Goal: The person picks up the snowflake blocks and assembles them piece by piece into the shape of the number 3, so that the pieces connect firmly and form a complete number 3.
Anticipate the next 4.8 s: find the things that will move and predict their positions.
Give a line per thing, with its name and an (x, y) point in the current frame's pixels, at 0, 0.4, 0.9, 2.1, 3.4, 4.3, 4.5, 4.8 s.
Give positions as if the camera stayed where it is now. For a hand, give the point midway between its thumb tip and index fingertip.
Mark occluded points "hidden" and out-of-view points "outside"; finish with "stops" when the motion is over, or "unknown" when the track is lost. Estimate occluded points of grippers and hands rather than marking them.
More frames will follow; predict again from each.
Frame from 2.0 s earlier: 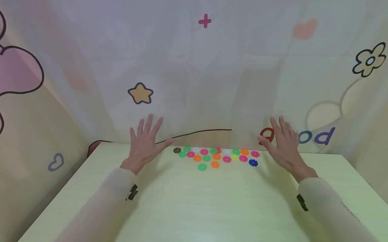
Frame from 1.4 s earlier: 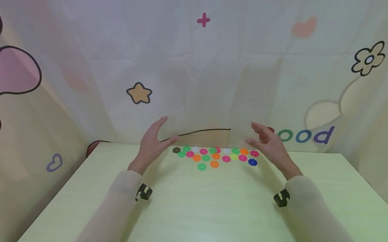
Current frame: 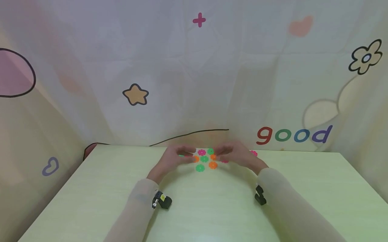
green snowflake block: (200, 168) (200, 168) (201, 168) (203, 167) (204, 155) stops
orange snowflake block: (213, 165) (213, 165) (212, 165) (214, 156) (212, 155) stops
left hand: (197, 153) (201, 161) (202, 164) (203, 161) (202, 150) stops
right hand: (216, 152) (214, 158) (211, 162) (217, 152) (216, 154) (215, 154) (215, 155) (213, 156)

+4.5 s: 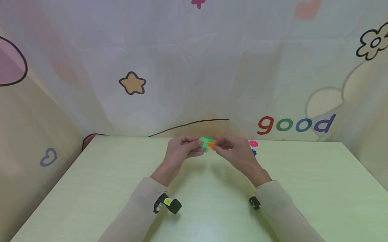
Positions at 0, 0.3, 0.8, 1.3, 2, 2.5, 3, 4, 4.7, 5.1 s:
green snowflake block: (204, 143) (204, 143) (203, 143) (193, 147) (177, 143) (171, 142) stops
orange snowflake block: (211, 146) (210, 146) (207, 150) (194, 155) (175, 151) (169, 150) stops
brown snowflake block: (174, 142) (174, 142) (174, 142) (174, 142) (174, 142) (174, 142) (174, 142) (178, 146) (181, 152) (181, 152)
green snowflake block: hidden hidden hidden hidden (179, 147) (179, 147) (179, 147) (182, 151) (181, 164) (181, 164)
orange snowflake block: hidden hidden hidden (195, 150) (195, 150) (195, 150) (195, 150) (195, 152) (203, 157) (203, 157)
left hand: (203, 140) (202, 141) (202, 141) (193, 144) (177, 139) (173, 139) stops
right hand: (215, 146) (213, 147) (209, 154) (214, 142) (198, 134) (185, 136) (177, 139) (179, 145) (183, 144) (184, 150)

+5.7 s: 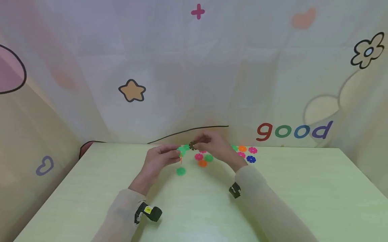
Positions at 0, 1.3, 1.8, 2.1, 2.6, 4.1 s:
green snowflake block: (181, 152) (195, 156) (194, 156) (194, 157) (196, 157) (175, 153)
orange snowflake block: (181, 161) (195, 165) (195, 165) (194, 166) (197, 166) (179, 161)
brown snowflake block: (193, 145) (202, 149) (199, 149) (197, 150) (198, 149) (175, 145)
left hand: (182, 148) (195, 152) (195, 153) (195, 153) (196, 153) (176, 148)
right hand: (196, 143) (206, 146) (204, 148) (201, 148) (202, 147) (187, 158)

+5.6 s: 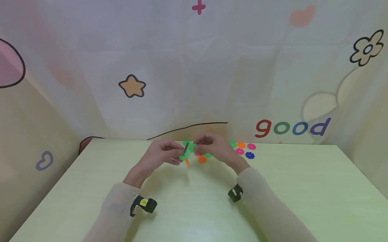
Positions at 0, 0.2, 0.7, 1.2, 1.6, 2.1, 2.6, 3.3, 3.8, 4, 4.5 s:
green snowflake block: (184, 155) (186, 156) (189, 158) (191, 158) (191, 158) (191, 158) (190, 156) (194, 160) (191, 165) (189, 165) (185, 163)
orange snowflake block: (187, 163) (189, 163) (191, 165) (192, 166) (191, 166) (191, 165) (189, 164) (198, 167) (196, 172) (195, 171) (191, 169)
brown snowflake block: (186, 148) (188, 148) (192, 150) (194, 151) (194, 151) (194, 150) (193, 149) (196, 152) (192, 158) (189, 158) (185, 156)
green snowflake block: (192, 147) (195, 146) (202, 142) (199, 142) (199, 142) (198, 143) (197, 143) (197, 145) (193, 151) (191, 150) (187, 148)
left hand: (185, 149) (187, 150) (190, 152) (192, 153) (192, 152) (192, 152) (192, 150) (194, 152) (192, 149) (189, 148) (185, 146)
right hand: (196, 145) (199, 143) (205, 140) (204, 140) (204, 140) (202, 141) (202, 142) (201, 143) (198, 148) (200, 144) (198, 136)

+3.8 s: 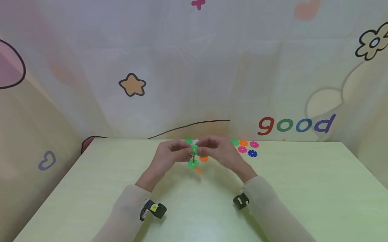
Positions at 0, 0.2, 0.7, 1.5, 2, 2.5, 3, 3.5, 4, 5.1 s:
green snowflake block: (193, 164) (190, 164) (187, 162) (187, 162) (187, 163) (188, 165) (190, 165) (191, 167) (191, 169) (199, 171)
orange snowflake block: (198, 171) (196, 170) (193, 168) (193, 168) (192, 168) (193, 171) (195, 172) (197, 174) (196, 176) (206, 175)
green snowflake block: (194, 149) (192, 148) (188, 147) (187, 147) (187, 148) (189, 149) (191, 150) (192, 152) (193, 154) (193, 157)
green snowflake block: (189, 141) (189, 141) (189, 141) (189, 141) (190, 141) (193, 144) (200, 144) (201, 144) (198, 147) (196, 149)
right hand: (199, 146) (201, 142) (199, 135) (192, 140) (192, 145) (196, 144) (203, 142) (204, 143) (202, 145) (199, 145)

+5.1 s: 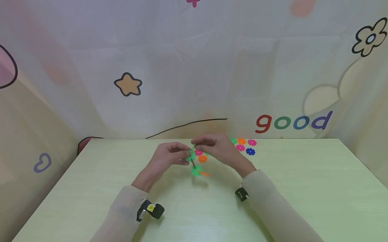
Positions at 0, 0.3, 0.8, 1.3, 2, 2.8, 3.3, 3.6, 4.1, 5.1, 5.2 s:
brown snowflake block: (193, 163) (192, 163) (193, 163) (193, 164) (193, 164) (194, 165) (194, 165) (194, 165) (193, 164) (198, 170) (197, 170)
green snowflake block: (191, 157) (189, 156) (190, 156) (191, 156) (191, 156) (193, 157) (193, 157) (193, 157) (192, 156) (193, 165) (193, 164)
green snowflake block: (193, 149) (192, 148) (193, 148) (193, 149) (193, 148) (195, 150) (195, 149) (195, 149) (195, 149) (194, 157) (193, 156)
orange snowflake block: (202, 159) (202, 159) (202, 159) (201, 160) (202, 154) (202, 141) (199, 142) (199, 142) (198, 143) (194, 150) (194, 151)
right hand: (197, 144) (202, 145) (203, 152) (203, 157) (205, 150) (205, 138) (202, 139) (203, 140) (202, 141) (198, 148) (197, 149)

